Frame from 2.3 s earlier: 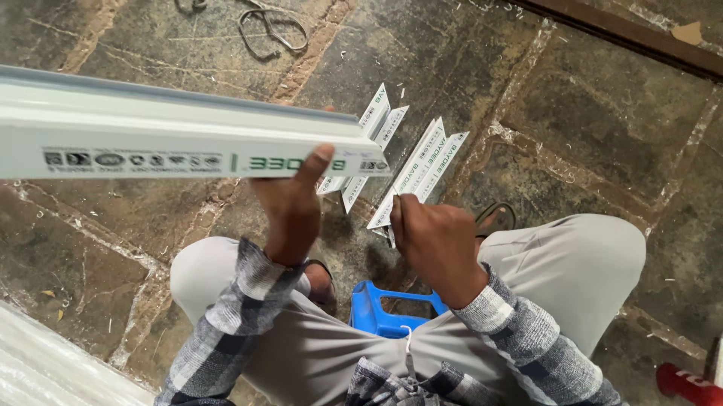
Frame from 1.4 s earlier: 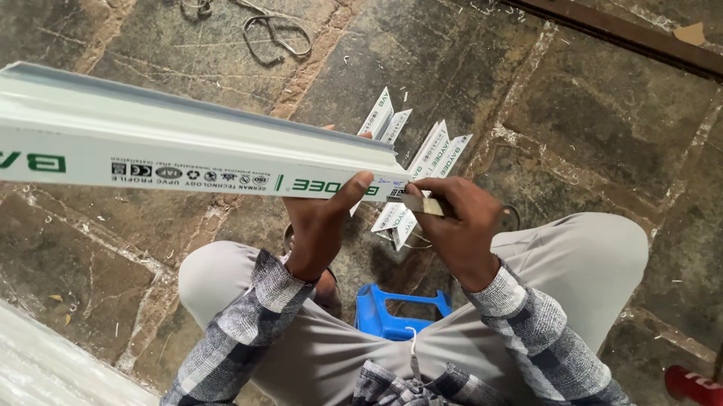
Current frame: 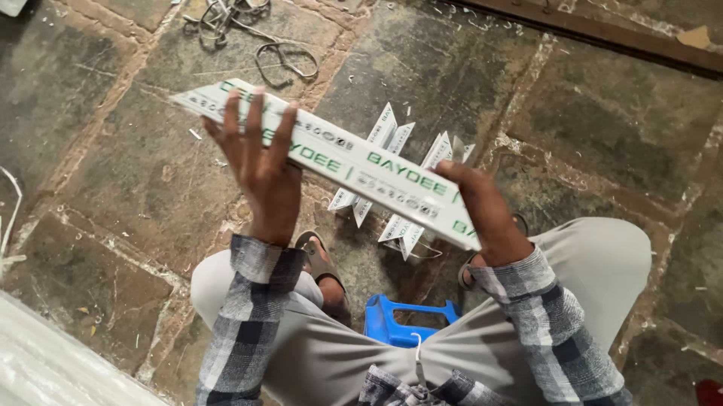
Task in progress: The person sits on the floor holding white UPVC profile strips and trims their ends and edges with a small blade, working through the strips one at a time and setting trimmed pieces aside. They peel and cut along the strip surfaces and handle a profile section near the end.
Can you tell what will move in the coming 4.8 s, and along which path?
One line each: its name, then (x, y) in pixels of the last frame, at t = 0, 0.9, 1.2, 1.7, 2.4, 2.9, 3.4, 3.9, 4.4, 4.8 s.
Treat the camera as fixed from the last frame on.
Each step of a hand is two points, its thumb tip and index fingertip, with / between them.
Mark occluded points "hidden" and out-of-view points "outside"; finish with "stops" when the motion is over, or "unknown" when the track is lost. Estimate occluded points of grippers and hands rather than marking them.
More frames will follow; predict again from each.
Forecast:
white BAYDEE UPVC profile with mitred ends: (333, 155) (228, 157) (218, 165) (222, 179) (221, 178) (210, 173) (199, 162) (185, 134) (224, 139) (230, 141)
small flat metal blade: hidden (463, 171) (444, 173) (411, 176) (403, 182) (396, 181) (390, 180) (392, 194) (420, 176) (415, 187)
left hand: (297, 121)/(300, 106) (337, 155)/(331, 148) (332, 164)/(326, 164) (338, 177)/(329, 169) (334, 177)/(325, 176) (326, 173)/(315, 173) (305, 159)/(295, 164) (247, 137)/(249, 130) (324, 164)/(320, 156) (331, 174)/(325, 166)
right hand: (448, 167)/(427, 177) (453, 172)/(442, 174) (435, 184)/(445, 175) (411, 191)/(425, 178) (404, 195)/(413, 188) (398, 201)/(402, 196) (395, 203)/(396, 196) (401, 203)/(400, 192) (434, 183)/(430, 176) (428, 190)/(426, 179)

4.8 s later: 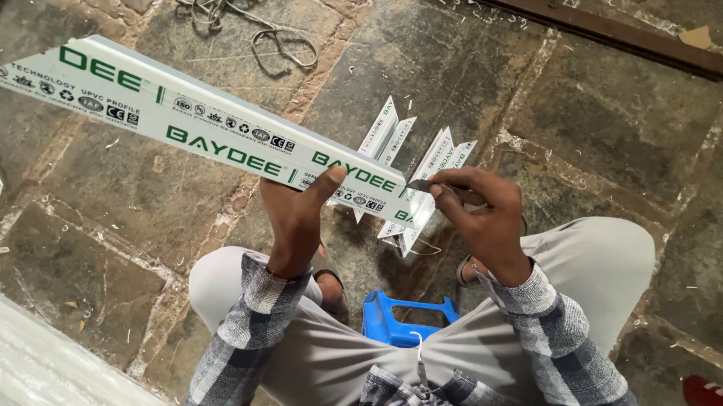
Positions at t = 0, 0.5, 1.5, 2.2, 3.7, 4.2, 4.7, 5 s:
white BAYDEE UPVC profile with mitred ends: (232, 135) (238, 130) (232, 121) (227, 128) (229, 130) (222, 149) (224, 150) (212, 156)
small flat metal blade: (424, 186) (424, 187) (435, 190) (426, 189) (437, 174) (416, 189) (413, 191) (409, 194)
left hand: (338, 172)/(331, 163) (342, 170)/(335, 161) (323, 160)/(318, 152) (337, 171)/(332, 162) (337, 166)/(328, 158) (339, 170)/(327, 165) (340, 171)/(328, 165) (332, 168)/(320, 166)
right hand: (437, 189)/(435, 179) (440, 191)/(440, 180) (451, 191)/(449, 177) (439, 191)/(440, 179) (448, 182)/(452, 171) (419, 201)/(431, 197) (414, 202)/(426, 201) (409, 205)/(421, 204)

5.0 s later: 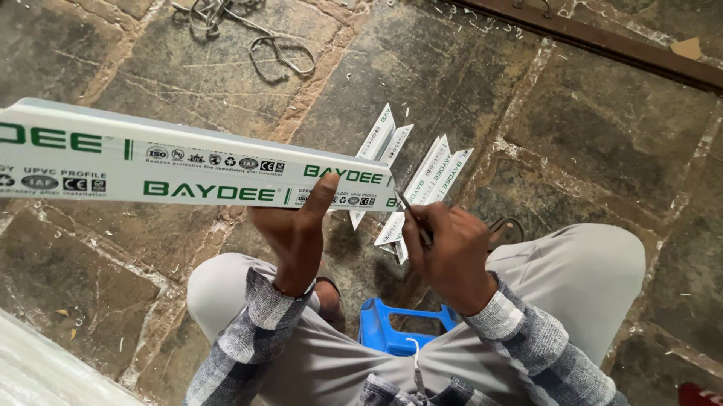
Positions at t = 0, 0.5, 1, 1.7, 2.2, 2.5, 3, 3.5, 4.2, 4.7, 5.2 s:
white BAYDEE UPVC profile with mitred ends: (209, 168) (228, 169) (226, 172) (222, 163) (205, 164) (166, 157) (161, 163) (249, 165) (426, 190) (372, 243) (375, 258)
small flat metal blade: (407, 205) (435, 179) (433, 187) (437, 179) (429, 185) (414, 193) (427, 184) (434, 176) hidden hidden (419, 233)
left hand: (330, 179)/(318, 177) (347, 193)/(336, 186) (347, 197)/(336, 192) (345, 195)/(334, 186) (334, 188)/(323, 183) (292, 164)/(278, 165) (282, 164)/(268, 163) (357, 193)/(348, 185) (420, 240)/(414, 199) (386, 193)/(378, 176) (383, 199)/(375, 196)
right hand: (406, 216)/(419, 215) (417, 202)/(415, 191) (414, 208)/(417, 198) (429, 205)/(419, 195) (409, 210)/(414, 203) (407, 224)/(411, 215) (414, 206)/(419, 204) (413, 203)/(419, 193) (423, 202)/(435, 177) (457, 212)/(494, 169) (409, 226)/(419, 223)

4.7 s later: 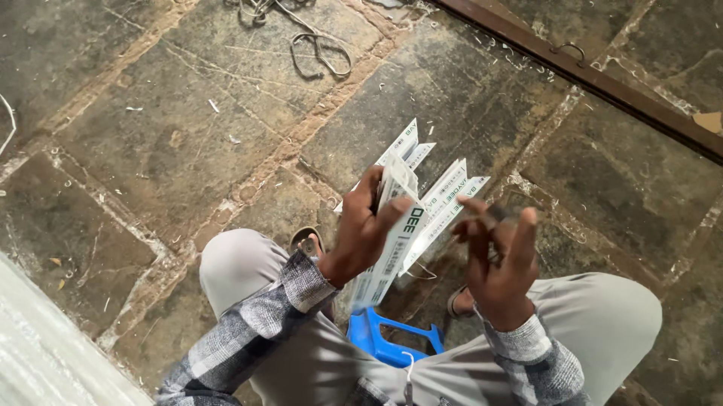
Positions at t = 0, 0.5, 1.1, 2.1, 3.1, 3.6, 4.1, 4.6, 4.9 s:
white BAYDEE UPVC profile with mitred ends: (386, 246) (387, 261) (385, 267) (376, 257) (376, 245) (374, 246) (381, 250) (389, 258) (396, 259)
small flat metal blade: hidden (436, 244) (425, 223) (418, 226) (422, 210) (419, 210) (450, 214) (442, 229) (451, 237)
left hand: (411, 200)/(403, 183) (407, 204)/(396, 202) (412, 209)/(399, 206) (390, 195)/(389, 195) (378, 174)/(386, 174) (377, 178)/(385, 173) (389, 185)/(392, 184) (407, 196)/(399, 191) (414, 203)/(401, 202)
right hand: (478, 230)/(523, 194) (426, 236)/(439, 234) (423, 231)/(433, 224) (412, 236)/(425, 223) (429, 229)/(424, 224) (425, 229)/(422, 222) (436, 220)/(442, 210) (430, 220)/(437, 212) (438, 215)/(451, 212)

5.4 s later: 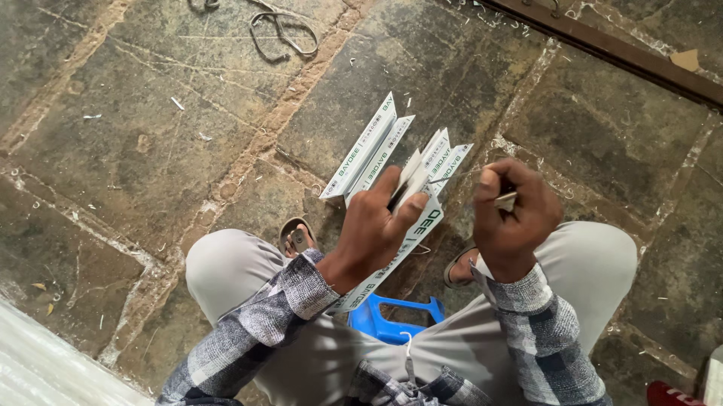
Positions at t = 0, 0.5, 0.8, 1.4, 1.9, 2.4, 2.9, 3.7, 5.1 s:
white BAYDEE UPVC profile with mitred ends: (398, 250) (383, 240) (393, 238) (396, 242) (405, 242) stops
small flat metal blade: (505, 197) (467, 181) (442, 184) (421, 185) (423, 190) (425, 195) (426, 193) (434, 195) (505, 139)
left hand: (422, 196)/(408, 191) (394, 177)/(384, 183) (408, 183)/(390, 184) (414, 191)/(396, 187) (420, 198)/(402, 191) (423, 203)/(406, 188) (423, 203)/(403, 191) (426, 201)/(409, 186) (424, 200)/(408, 180)
right hand: (486, 174)/(494, 172) (448, 178)/(455, 171) (444, 184)/(441, 171) (430, 191)/(432, 170) (469, 161)/(470, 167) (429, 199)/(437, 179) (434, 198)/(438, 178) (444, 199)/(450, 188) (508, 158)/(523, 138)

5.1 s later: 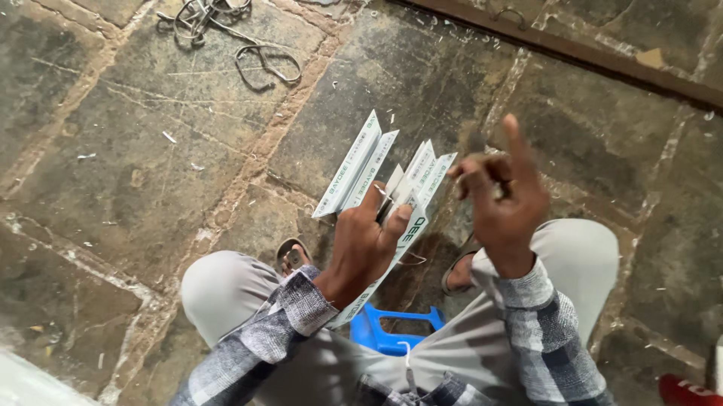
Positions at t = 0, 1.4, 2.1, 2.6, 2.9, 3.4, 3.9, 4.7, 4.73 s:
white BAYDEE UPVC profile with mitred ends: (393, 248) (409, 256) (407, 255) (408, 256) (400, 254) (365, 230) (350, 201) stops
small flat metal blade: (477, 144) (452, 181) (451, 183) (452, 191) (474, 182) (396, 217) hidden hidden hidden
left hand: (408, 208)/(392, 191) (428, 225)/(409, 201) (424, 218)/(403, 199) (426, 218)/(405, 197) (417, 208)/(398, 190) (327, 163)/(357, 161) (270, 146)/(311, 135) (369, 198)/(345, 166) (370, 198)/(343, 163)
right hand: (481, 162)/(493, 142) (444, 206)/(439, 191) (429, 211)/(435, 189) (442, 201)/(451, 194) (447, 195)/(462, 190) (385, 246)/(388, 188) (369, 252)/(374, 204) (385, 243)/(395, 185) (392, 238)/(401, 180)

